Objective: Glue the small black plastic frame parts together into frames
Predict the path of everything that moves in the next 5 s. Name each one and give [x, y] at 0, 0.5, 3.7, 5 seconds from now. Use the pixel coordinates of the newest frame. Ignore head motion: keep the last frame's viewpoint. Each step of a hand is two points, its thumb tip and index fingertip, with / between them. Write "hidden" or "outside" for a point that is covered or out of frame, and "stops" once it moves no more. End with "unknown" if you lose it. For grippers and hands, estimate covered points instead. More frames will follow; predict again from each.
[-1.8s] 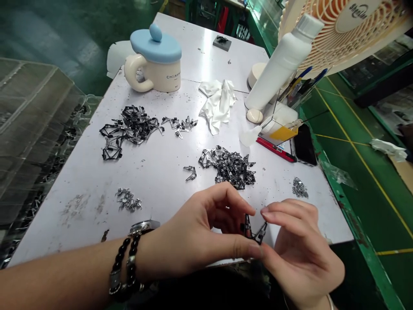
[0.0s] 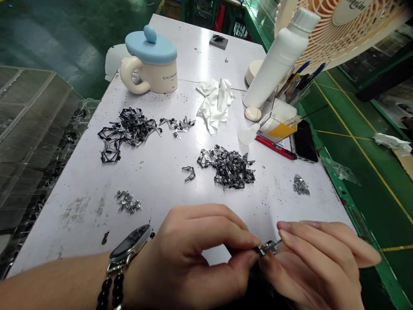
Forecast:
small black plastic frame part: [267, 248] [252, 219] [238, 198] [241, 204]
thin black glue applicator stick: [310, 113] [310, 113] [349, 107] [301, 106]
left hand: [253, 254]/[277, 262] [239, 230]/[250, 235] [223, 207]/[234, 207] [229, 210]/[241, 210]
right hand: [263, 243]/[275, 242] [282, 215]/[316, 194] [387, 96]/[410, 93] [239, 209]/[240, 206]

